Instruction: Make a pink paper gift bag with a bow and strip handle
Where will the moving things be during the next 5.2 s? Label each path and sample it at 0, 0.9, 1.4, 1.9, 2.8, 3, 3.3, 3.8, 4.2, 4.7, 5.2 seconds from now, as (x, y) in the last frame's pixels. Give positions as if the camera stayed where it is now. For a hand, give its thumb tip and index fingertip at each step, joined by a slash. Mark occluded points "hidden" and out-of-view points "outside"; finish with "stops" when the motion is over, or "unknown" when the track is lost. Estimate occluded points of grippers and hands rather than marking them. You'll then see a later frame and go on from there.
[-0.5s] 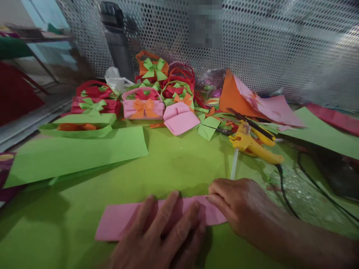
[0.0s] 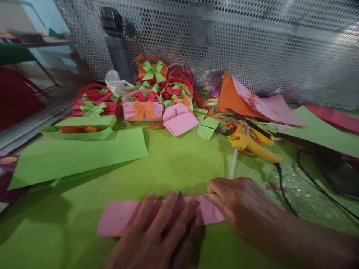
pink paper strip: (164, 214) (165, 215) (162, 212) (162, 212) (203, 210) (230, 208) (216, 203) (212, 200) (185, 168) (172, 191) (168, 193)
left hand: (189, 246)/(202, 223) (187, 235)/(198, 227) (197, 232)/(206, 218) (201, 235)/(210, 216) (237, 150)/(218, 172) (255, 162)/(232, 177) (243, 169)/(222, 180) (228, 174)/(211, 180) (207, 204)/(206, 193) (193, 245)/(190, 213) (193, 234)/(197, 209)
right hand: (213, 193)/(218, 209) (225, 200)/(219, 190) (238, 206)/(241, 203) unknown

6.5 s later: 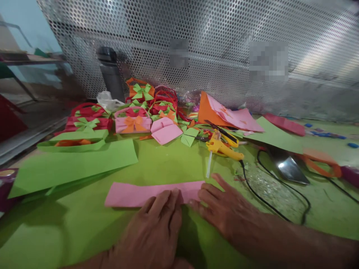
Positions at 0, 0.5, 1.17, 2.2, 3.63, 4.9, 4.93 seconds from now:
pink paper strip: (155, 194) (160, 192) (183, 195) (180, 199) (185, 198) stops
left hand: (193, 257)/(182, 208) (197, 268)/(184, 206) outside/(209, 206) (148, 202)/(147, 211) (144, 200)/(131, 215) (164, 236)/(179, 212) (164, 235)/(179, 211)
right hand: (210, 215)/(194, 206) (239, 208)/(216, 197) (205, 201)/(202, 209) (192, 206)/(197, 211) (192, 220)/(181, 205) (182, 233)/(178, 203) (181, 233)/(177, 203)

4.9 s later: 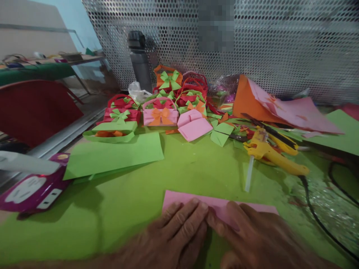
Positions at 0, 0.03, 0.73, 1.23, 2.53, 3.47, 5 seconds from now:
pink paper strip: (219, 210) (219, 210) (217, 210) (216, 209) (214, 206) hidden (203, 159)
left hand: (192, 251)/(209, 227) (191, 250)/(209, 225) outside/(200, 224) outside/(215, 226) (164, 246)/(162, 200) (286, 182)/(287, 179) (199, 160)/(205, 165)
right hand: (213, 256)/(206, 213) (213, 256)/(206, 212) (215, 262)/(206, 213) (232, 263)/(229, 213) (254, 239)/(245, 230) (306, 176)/(292, 180) (249, 164)/(253, 173)

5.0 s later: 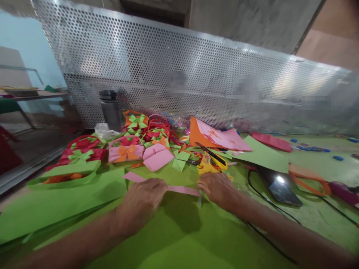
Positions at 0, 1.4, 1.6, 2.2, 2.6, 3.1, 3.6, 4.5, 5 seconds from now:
pink paper strip: (165, 187) (150, 205) (151, 204) (153, 203) (154, 203) (182, 203) (182, 199) (192, 202) (190, 203)
left hand: (160, 188)/(167, 192) (179, 264)/(164, 228) (180, 264)/(164, 226) (177, 260)/(164, 226) (182, 262)/(168, 221) (169, 185)/(172, 189) (204, 175)/(200, 177) (191, 211)/(177, 213) (185, 210)/(173, 211)
right hand: (201, 184)/(205, 191) (170, 208)/(178, 206) (182, 204)/(187, 202) (197, 197)/(201, 199) (194, 188)/(195, 185) (195, 207)/(191, 209) (195, 205)/(197, 208) (191, 208)/(198, 211) (193, 207)/(196, 211)

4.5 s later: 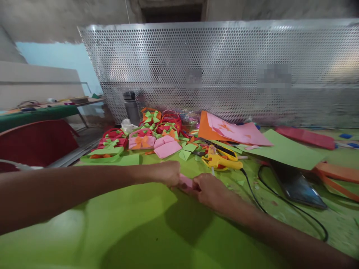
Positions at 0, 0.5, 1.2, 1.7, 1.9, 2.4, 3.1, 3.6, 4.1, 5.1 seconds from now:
pink paper strip: (190, 185) (189, 187) (186, 185) (185, 185) (188, 186) (185, 184) (185, 183) (182, 181) (182, 164) (181, 191)
left hand: (186, 191)/(174, 191) (182, 191)/(172, 190) (160, 172)/(154, 173) (157, 166)/(151, 167) (174, 177)/(163, 178) (160, 176)/(156, 177) (172, 197)/(172, 201) (174, 185)/(175, 185) (178, 168)/(176, 174) (185, 177)/(181, 183)
right hand: (189, 191)/(196, 195) (191, 190)/(195, 195) (192, 192)/(196, 196) (191, 190)/(196, 195) (190, 189)/(196, 195) (193, 192)/(196, 196) (191, 187)/(197, 197) (194, 177)/(195, 180) (201, 163)/(192, 163) (195, 165)/(191, 177)

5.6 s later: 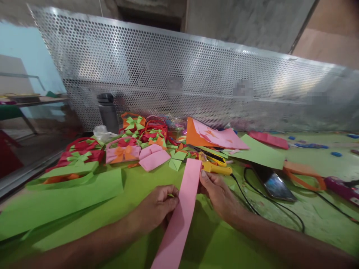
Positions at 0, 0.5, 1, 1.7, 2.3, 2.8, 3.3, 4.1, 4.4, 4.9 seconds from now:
pink paper strip: (182, 215) (190, 219) (189, 200) (168, 199) (162, 205) (164, 207) (165, 200) (168, 199) (163, 196) (158, 200)
left hand: (186, 198)/(182, 204) (189, 202)/(184, 206) (183, 193)/(182, 197) (156, 172)/(162, 171) (142, 200)/(144, 196) (148, 200)/(145, 203) (154, 194)/(152, 199) (162, 203)/(160, 209) (157, 194)/(154, 204) (158, 200)/(153, 203)
right hand: (200, 171)/(190, 183) (197, 174)/(196, 192) (192, 183)/(189, 189) (182, 201)/(175, 200) (184, 205)/(180, 207) (183, 204)/(177, 200) (185, 201)/(180, 200) (179, 202)/(171, 195) (179, 194)/(176, 182) (211, 148)/(211, 144)

